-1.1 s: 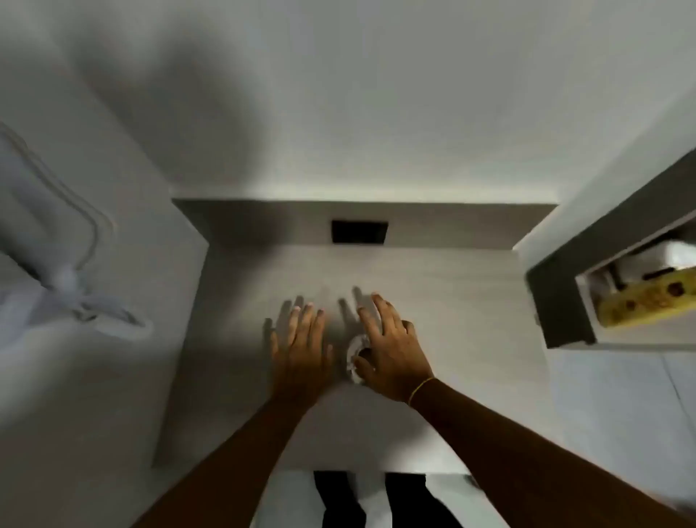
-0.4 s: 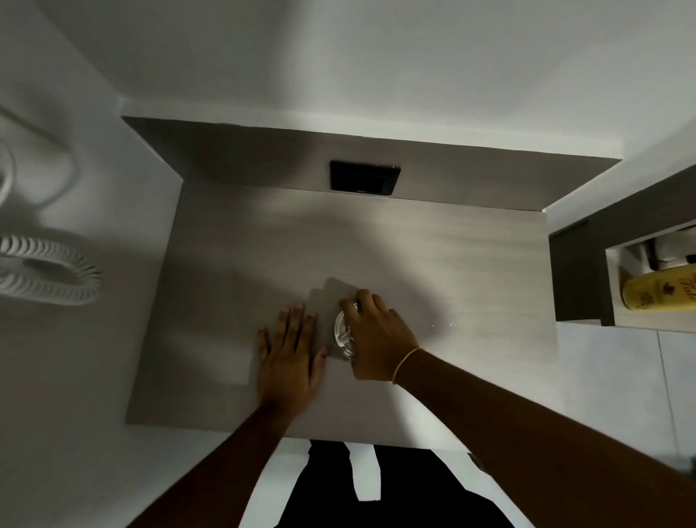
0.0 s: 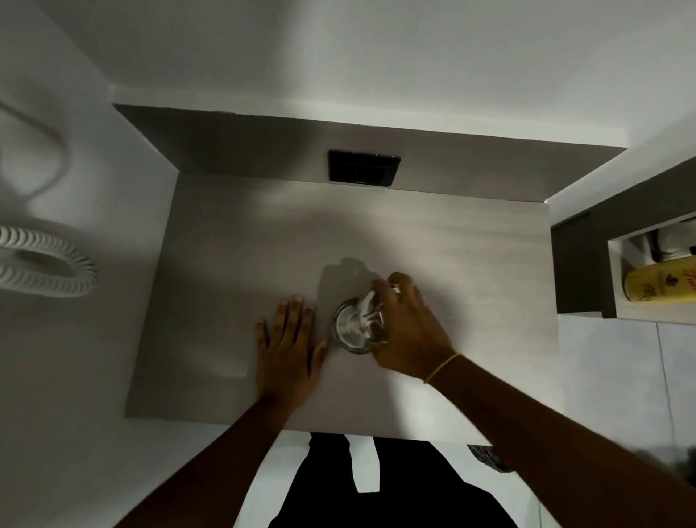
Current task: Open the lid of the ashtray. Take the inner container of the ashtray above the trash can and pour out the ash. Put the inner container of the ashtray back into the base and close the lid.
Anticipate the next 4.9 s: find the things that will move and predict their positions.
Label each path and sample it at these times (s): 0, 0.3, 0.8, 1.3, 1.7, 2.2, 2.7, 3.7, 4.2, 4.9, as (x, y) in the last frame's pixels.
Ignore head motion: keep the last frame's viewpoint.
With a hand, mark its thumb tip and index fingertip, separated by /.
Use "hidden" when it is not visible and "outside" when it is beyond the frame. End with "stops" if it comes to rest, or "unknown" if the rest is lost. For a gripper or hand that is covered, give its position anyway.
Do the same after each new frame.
metal ashtray lid: (378, 315) (425, 318) stops
metal ashtray bowl: (356, 326) (356, 326) (358, 326) (403, 316) (604, 391) (600, 477) (540, 434) (528, 429) (529, 456) (593, 373)
left hand: (320, 340)/(307, 308) (321, 340)/(306, 307) (321, 340)/(305, 306) (370, 302)/(365, 264) (585, 376)/(595, 344) (560, 519)/(586, 499) (483, 483)/(524, 475) (482, 470)/(516, 454) (517, 482)/(532, 456) (570, 389)/(600, 341)
right hand: (373, 348)/(374, 289) (416, 346)/(426, 288) (382, 332)/(380, 306) (428, 327)/(420, 299) (612, 415)/(641, 395) (595, 480)/(650, 475) (535, 443)/(553, 423) (527, 440)/(538, 417) (533, 470)/(544, 465) (618, 395)/(638, 377)

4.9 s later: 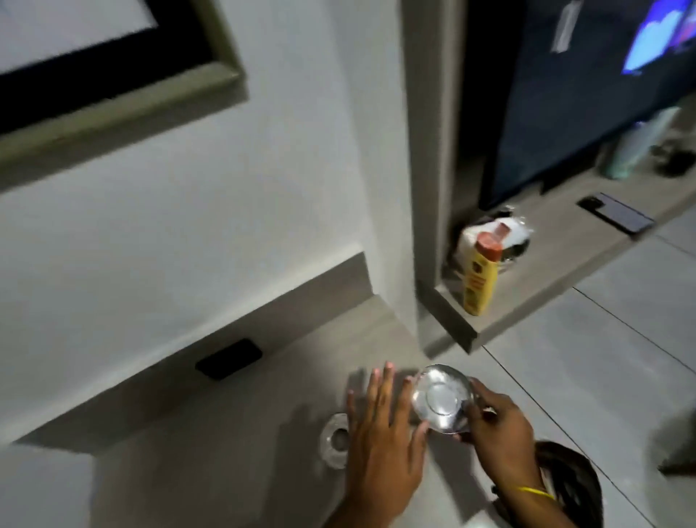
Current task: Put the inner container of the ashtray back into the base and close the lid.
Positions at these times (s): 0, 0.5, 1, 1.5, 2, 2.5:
metal ashtray lid: (339, 440) (339, 440) (339, 440) (334, 438) (309, 445) (280, 487)
metal ashtray bowl: (442, 398) (285, 465) (284, 480) (282, 482) (282, 482) hidden
left hand: (423, 425)/(408, 376) (265, 526)/(250, 496) outside/(255, 508) stops
right hand: (465, 403)/(461, 380) (304, 459)/(293, 442) (300, 467)/(295, 449) (327, 473)/(312, 417) (287, 485)/(293, 417) outside/(263, 471)

